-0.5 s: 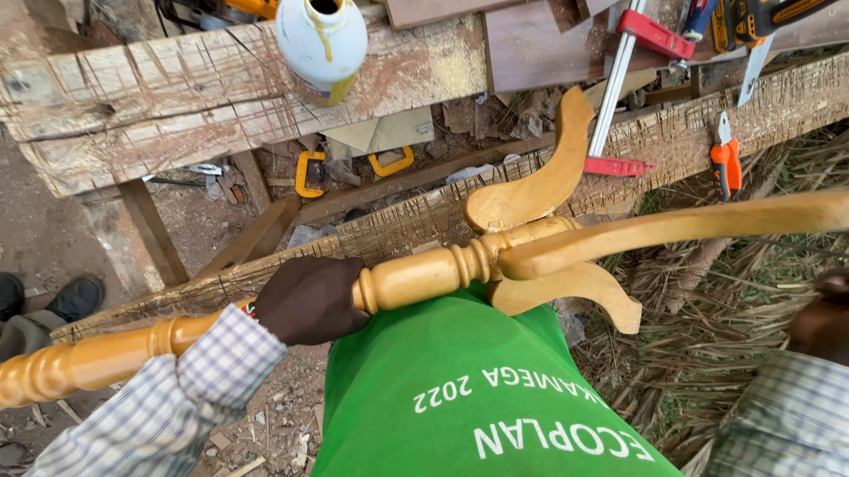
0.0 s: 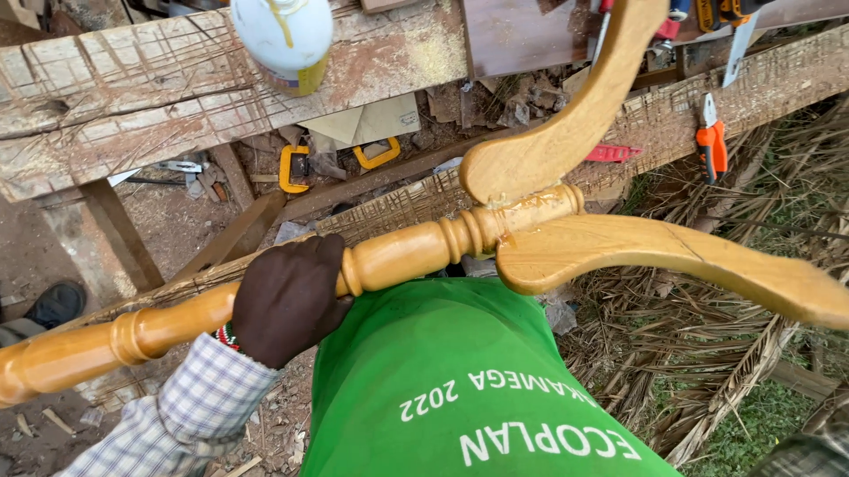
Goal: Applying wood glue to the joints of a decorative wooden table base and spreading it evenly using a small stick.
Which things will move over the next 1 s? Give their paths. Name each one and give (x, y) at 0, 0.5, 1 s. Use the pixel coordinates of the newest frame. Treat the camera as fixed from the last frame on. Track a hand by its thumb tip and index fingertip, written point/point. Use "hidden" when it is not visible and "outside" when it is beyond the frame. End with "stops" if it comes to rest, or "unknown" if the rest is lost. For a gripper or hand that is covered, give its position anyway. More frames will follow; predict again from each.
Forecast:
turned wooden table base with curved legs: (451, 240) (427, 213) (440, 176)
small glue spreading stick: hidden (805, 155) (816, 75)
left hand: (345, 300)/(334, 260) (318, 275)/(304, 250) (294, 242)/(268, 225)

